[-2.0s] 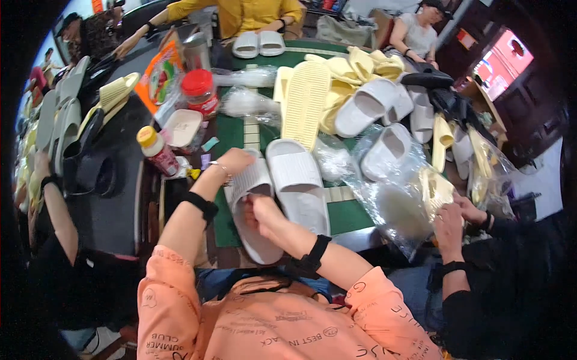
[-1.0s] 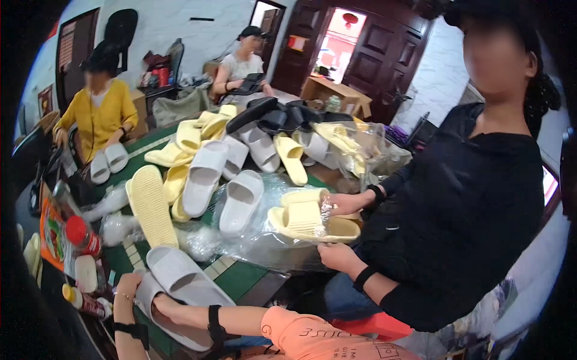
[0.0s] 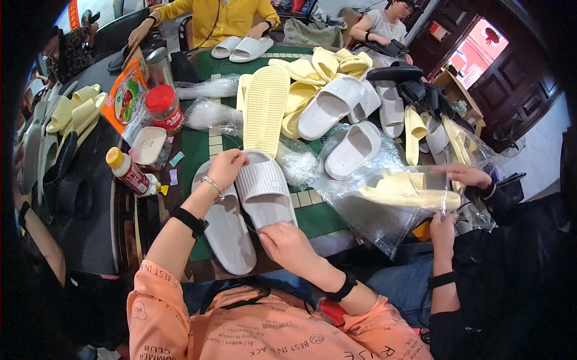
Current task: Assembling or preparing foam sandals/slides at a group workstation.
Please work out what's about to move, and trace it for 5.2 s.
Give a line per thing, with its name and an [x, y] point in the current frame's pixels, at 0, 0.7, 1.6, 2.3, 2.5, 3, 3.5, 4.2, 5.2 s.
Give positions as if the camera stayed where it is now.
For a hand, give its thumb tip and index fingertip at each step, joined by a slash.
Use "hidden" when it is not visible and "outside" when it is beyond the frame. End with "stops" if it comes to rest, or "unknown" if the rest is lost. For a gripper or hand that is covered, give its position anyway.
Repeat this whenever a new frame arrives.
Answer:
light grey foam slide: [224, 220] [224, 220] [224, 220] [224, 220] [224, 220] [224, 220] [224, 220] [224, 220] [329, 95]
light grey foam slide: [266, 198] [266, 202] [266, 215] [266, 215] [266, 215] [266, 215] [266, 215] [268, 212] [366, 129]
left hand: [243, 156]/[244, 162] [249, 153]/[253, 161] [234, 152]/[240, 150] [232, 152]/[240, 153] [236, 155]/[243, 156] [238, 155]/[240, 155] [242, 156]/[244, 156] [217, 154]/[219, 158] [206, 153]/[216, 145]
right hand: [265, 237]/[268, 234] [255, 216]/[260, 204] [247, 158]/[247, 158] [245, 159]/[245, 160] [246, 160]/[244, 161] [246, 160]/[246, 162] [247, 155]/[245, 160] [252, 197]/[254, 193] [329, 122]/[347, 104]

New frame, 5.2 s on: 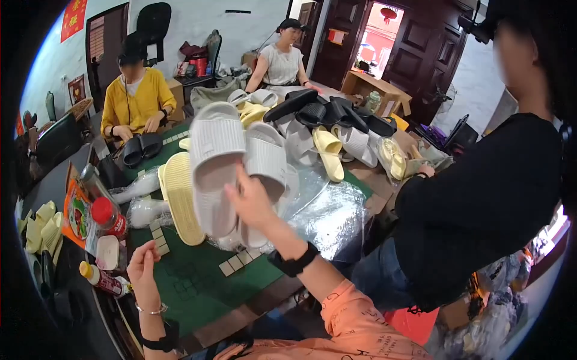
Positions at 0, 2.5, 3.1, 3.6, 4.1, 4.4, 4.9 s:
light grey foam slide: [216, 169] [243, 197] [243, 197] [243, 197] [243, 197] [243, 197] hidden
light grey foam slide: [265, 180] [280, 211] [280, 211] [280, 211] [280, 211] [280, 211] hidden
black foam slide: hidden [181, 274] [202, 274] [214, 277] [207, 268] [200, 267] [200, 267]
black foam slide: hidden [148, 295] [148, 295] [187, 291] [177, 288] [176, 289] [173, 290]
left hand: [145, 252]/[150, 243] [189, 299]/[193, 282] [213, 332]/[198, 325] [189, 311]/[189, 301] [168, 293]/[165, 278] [171, 294]/[167, 280] [243, 273]/[242, 257]
right hand: [228, 190]/[240, 166] [234, 283]/[221, 270] [242, 268]/[235, 263] [242, 284]/[239, 282] [233, 276]/[240, 272] [247, 247]/[252, 248] [246, 240]/[249, 239]

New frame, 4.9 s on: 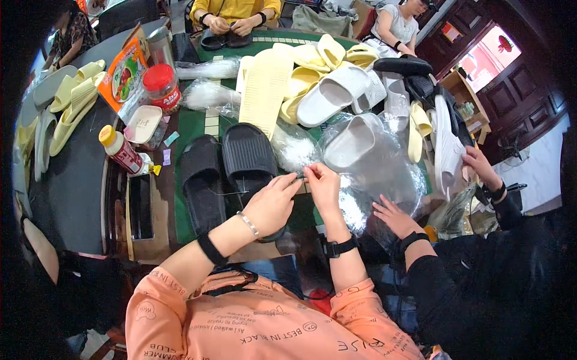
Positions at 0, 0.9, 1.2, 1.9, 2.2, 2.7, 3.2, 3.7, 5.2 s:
black foam slide: [204, 189] [204, 189] [204, 189] [204, 189] [209, 192] [207, 193] [205, 195] [209, 197] [209, 204]
thin plastic loop fastener: [302, 175] hidden hidden [234, 203] hidden hidden hidden [220, 144] hidden
left hand: [292, 202]/[299, 185] [289, 188]/[292, 169] [296, 186]/[300, 173] [195, 135]/[195, 137] [209, 141]/[203, 150] [209, 147]/[204, 150] [216, 142]/[210, 149] [216, 146]/[215, 151] [229, 139]/[228, 141]
right hand: [307, 169]/[309, 169] [413, 235]/[404, 233] [358, 231]/[358, 225] [239, 214]/[234, 223] [205, 183]/[202, 186] [199, 178]/[199, 180] [209, 183]/[203, 185] [215, 194]/[209, 198] [238, 223]/[243, 217]

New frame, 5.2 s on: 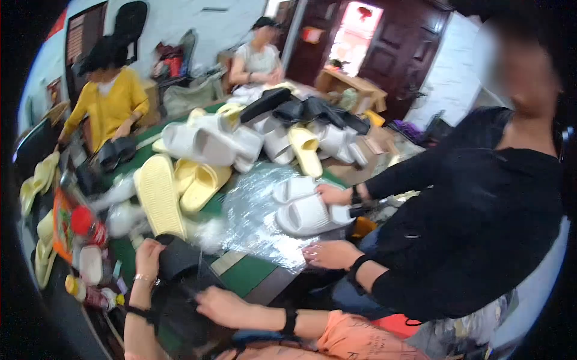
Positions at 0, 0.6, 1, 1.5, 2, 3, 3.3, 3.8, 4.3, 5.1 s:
thin plastic loop fastener: hidden hidden [194, 289] [197, 284] [184, 269] [161, 239] stops
left hand: [160, 245]/[160, 246] [170, 241]/[171, 242] [168, 239]/[170, 240] [173, 240]/[173, 242] [176, 242]/[177, 243] [153, 239]/[158, 237] stops
right hand: [203, 308]/[204, 302] [193, 283]/[193, 281] [204, 309]/[201, 301] [201, 299]/[203, 308] [196, 280]/[198, 278] [165, 242]/[167, 240] stops

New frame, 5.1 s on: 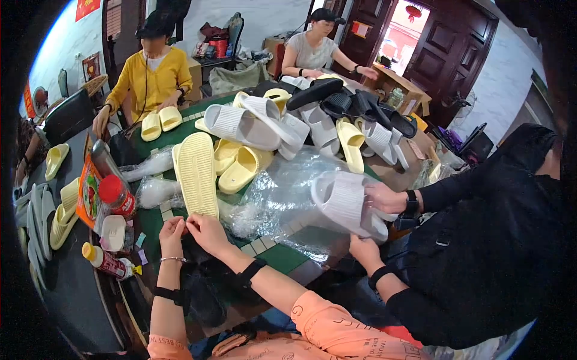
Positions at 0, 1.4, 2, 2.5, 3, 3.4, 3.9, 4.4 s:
black foam slide: [221, 273] [221, 273] [221, 273] [221, 252] [245, 205] [305, 165] [299, 188] [299, 188]
black foam slide: [197, 288] [197, 288] [197, 288] [197, 288] [202, 216] [293, 132] [275, 164] [275, 164]
left hand: [180, 220]/[182, 219] [188, 217]/[190, 217] [185, 216]/[187, 216] [181, 217]/[184, 216] [131, 235]/[124, 215] [58, 239]/[54, 228] [73, 180]/[76, 178] [102, 129]/[105, 129]
right hand: [189, 223]/[191, 223] [192, 220]/[192, 221] [203, 227]/[204, 224] [199, 280]/[190, 266] [226, 225]/[234, 209] [299, 144]/[310, 134] [266, 206]/[276, 181] [264, 266]/[261, 252]

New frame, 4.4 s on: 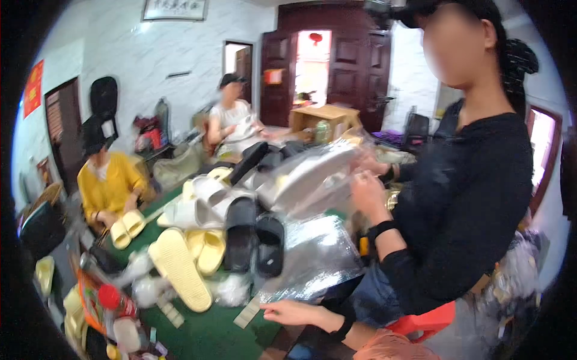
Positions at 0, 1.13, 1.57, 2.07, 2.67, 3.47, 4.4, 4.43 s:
pale yellow foam slide: hidden [250, 293] [263, 290] [264, 317] [210, 350] [220, 348] [213, 349] [214, 348]
pale yellow foam slide: hidden [203, 299] [212, 295] [229, 317] [237, 324] stops
pale yellow foam slide: [181, 268] [181, 268] [181, 268] [181, 268] [187, 265] [173, 232] [195, 260] [195, 260]
left hand: [85, 237]/[86, 237] [214, 317]/[194, 302] [226, 314]/[201, 299] [227, 330]/[213, 305] [209, 357]/[195, 349] [215, 356]/[192, 348] [240, 345]/[217, 334] [240, 344]/[217, 333]
right hand: [268, 316]/[261, 306] [297, 286]/[286, 276] [314, 283]/[302, 274] [284, 276]/[274, 275] [201, 273]/[205, 275] [206, 249]/[204, 244] [254, 282]/[257, 280] [253, 282]/[257, 280]

